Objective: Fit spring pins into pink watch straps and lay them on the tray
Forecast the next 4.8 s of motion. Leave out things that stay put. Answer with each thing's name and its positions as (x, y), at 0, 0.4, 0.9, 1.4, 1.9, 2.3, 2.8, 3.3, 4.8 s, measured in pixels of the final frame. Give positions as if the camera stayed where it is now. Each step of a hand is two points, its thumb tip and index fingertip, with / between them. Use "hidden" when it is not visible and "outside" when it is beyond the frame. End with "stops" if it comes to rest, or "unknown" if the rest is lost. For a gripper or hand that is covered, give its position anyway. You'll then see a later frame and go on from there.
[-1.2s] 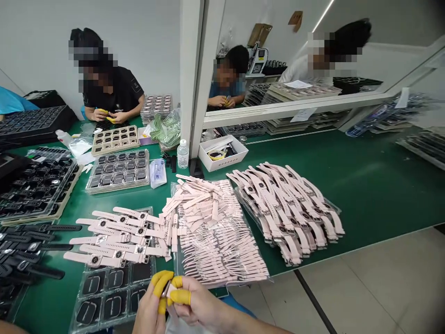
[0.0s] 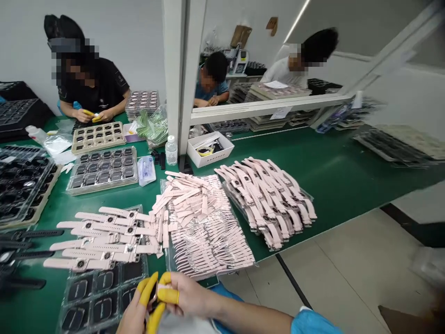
pink smartwatch case: (154, 292) (107, 298) (132, 276) stops
pink watch strap: (164, 292) (138, 293) (149, 277) stops
pink smartwatch case: hidden hidden hidden hidden (132, 293) (155, 294) (154, 293) (158, 294) (157, 300)
pink watch strap: hidden hidden hidden (165, 236) (166, 269) (165, 301) (169, 303) (173, 305) (166, 305)
left hand: (144, 305)/(152, 279) (96, 304)/(108, 293) (99, 286)/(101, 283) (93, 299)/(99, 295) (132, 301)/(137, 282) (153, 300)/(163, 276) (155, 303)/(161, 275) (157, 306)/(165, 287) (156, 308)/(165, 287)
right hand: (153, 299)/(160, 298) (155, 290)/(160, 297) (171, 253)/(166, 249) (173, 247)/(164, 248) (161, 272)/(159, 272) (157, 296)/(163, 306) (157, 288)/(167, 299) (156, 291)/(167, 303) (158, 301)/(164, 312)

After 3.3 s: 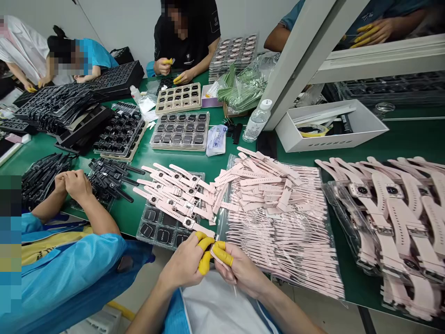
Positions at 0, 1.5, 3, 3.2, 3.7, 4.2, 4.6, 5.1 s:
pink watch strap: (224, 264) (217, 260) (217, 260) (216, 260) (216, 264) (215, 262) (217, 256) (218, 257)
right hand: (212, 246)/(217, 259) (212, 253)/(212, 263) (214, 260)/(220, 270) (213, 260)/(219, 268) (215, 258)/(219, 267) (214, 258)/(218, 266) (215, 252)/(220, 263) (212, 252)/(218, 262)

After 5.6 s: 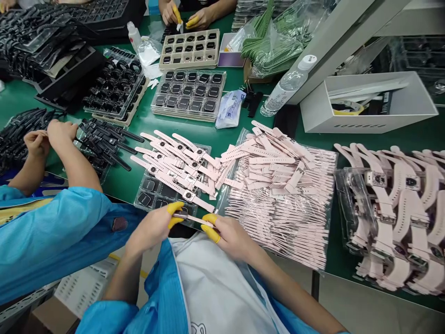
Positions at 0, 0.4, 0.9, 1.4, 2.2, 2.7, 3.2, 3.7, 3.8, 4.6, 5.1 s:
pink smartwatch case: (179, 214) (153, 187) hidden hidden hidden hidden hidden hidden hidden hidden hidden
pink watch strap: (199, 221) (170, 195) hidden hidden hidden hidden hidden hidden hidden hidden hidden
pink smartwatch case: hidden hidden hidden (141, 186) (209, 222) (206, 220) (208, 222) (199, 220) (194, 216) (206, 223) (207, 221)
pink watch strap: hidden hidden hidden (257, 191) (216, 231) (218, 237) (220, 244) (223, 240) (213, 231) (209, 232) (212, 228)
left hand: (175, 217)/(185, 207) (150, 187)/(157, 190) (147, 191)/(144, 190) (139, 192)/(140, 191) (201, 227)/(219, 216) (199, 226)/(215, 213) (204, 230)/(213, 221) (203, 223)/(204, 218) (195, 218)/(196, 213) (198, 228)/(216, 215) (201, 227)/(214, 212)
right hand: (203, 226)/(206, 231) (185, 204)/(185, 206) (225, 190)/(213, 182) (256, 193)/(258, 193) (212, 228)/(211, 235) (213, 222)/(211, 230) (210, 222)/(214, 231) (213, 220)/(208, 227) (210, 222)/(207, 231) (208, 228)/(208, 236) (212, 223)/(213, 231)

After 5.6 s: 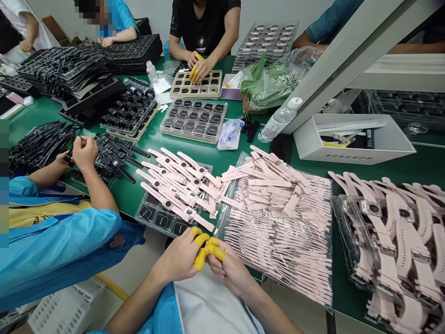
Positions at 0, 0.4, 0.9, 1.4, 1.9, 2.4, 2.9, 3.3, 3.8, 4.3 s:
pink smartwatch case: (205, 244) (204, 248) (177, 231) (149, 195) hidden hidden hidden hidden hidden hidden
pink watch strap: (211, 251) (208, 254) (194, 240) (162, 204) hidden hidden hidden hidden hidden hidden
pink smartwatch case: hidden hidden hidden hidden hidden (183, 229) (199, 229) (207, 241) (207, 237) (204, 236)
pink watch strap: hidden hidden hidden hidden (232, 203) (253, 207) (218, 241) (211, 249) (214, 242) (211, 242)
left hand: (201, 252)/(209, 246) (198, 255)/(202, 252) (171, 233)/(179, 227) (138, 194)/(144, 196) (181, 236)/(183, 238) (181, 229)/(180, 234) (199, 233)/(206, 226) (200, 240)/(218, 230) (204, 241)/(216, 228) (201, 243)/(210, 229)
right hand: (208, 242)/(210, 253) (203, 245)/(210, 255) (197, 242)/(200, 250) (167, 214)/(168, 214) (236, 207)/(235, 202) (263, 205)/(259, 203) (220, 233)/(217, 242) (208, 244)/(209, 254) (215, 236)/(214, 238) (212, 237)/(211, 239)

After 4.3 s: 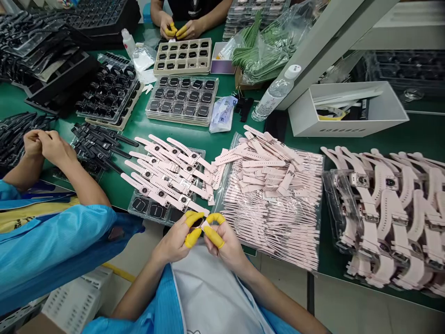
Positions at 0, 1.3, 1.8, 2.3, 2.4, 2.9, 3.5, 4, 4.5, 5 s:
pink smartwatch case: (199, 223) (203, 225) (201, 231) (178, 216) (174, 213) (178, 218) stops
pink watch strap: (207, 228) (201, 244) (204, 238) (195, 224) (192, 222) (193, 228) (193, 227) (193, 227) hidden hidden
pink smartwatch case: hidden hidden hidden hidden hidden hidden hidden (156, 217) (191, 212) (196, 222)
pink watch strap: hidden hidden hidden hidden hidden hidden (224, 160) (249, 152) (204, 225) (202, 230)
left hand: (197, 231)/(204, 216) (197, 234)/(209, 219) (203, 240)/(208, 229) (167, 218)/(175, 215) (156, 214)/(165, 215) (160, 207)/(163, 209) (152, 214)/(153, 216) (161, 222)/(162, 214) (195, 217)/(198, 208) (191, 226)/(205, 214)
right hand: (206, 224)/(206, 225) (205, 231)/(205, 240) (203, 231)/(206, 241) (203, 230)/(204, 236) (201, 230)/(200, 234) (202, 227)/(201, 225) (226, 167)/(223, 157) (243, 158)/(237, 153) (203, 232)/(203, 227) (204, 229)/(200, 234)

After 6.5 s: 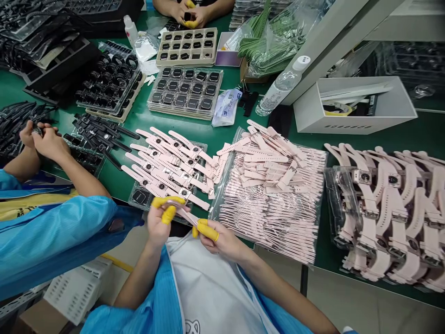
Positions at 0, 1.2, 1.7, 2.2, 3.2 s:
pink smartwatch case: (174, 205) (199, 220) (169, 216) (151, 196) hidden
pink watch strap: (191, 219) (204, 225) (190, 220) (168, 208) hidden
left hand: (170, 206)/(169, 202) (196, 228)/(206, 213) (159, 218)/(170, 209) (142, 194)/(147, 197) (126, 205)/(126, 202)
right hand: (199, 225)/(198, 236) (200, 221)/(204, 229) (192, 225)/(196, 230) (177, 216)/(178, 217) (234, 141)/(229, 139)

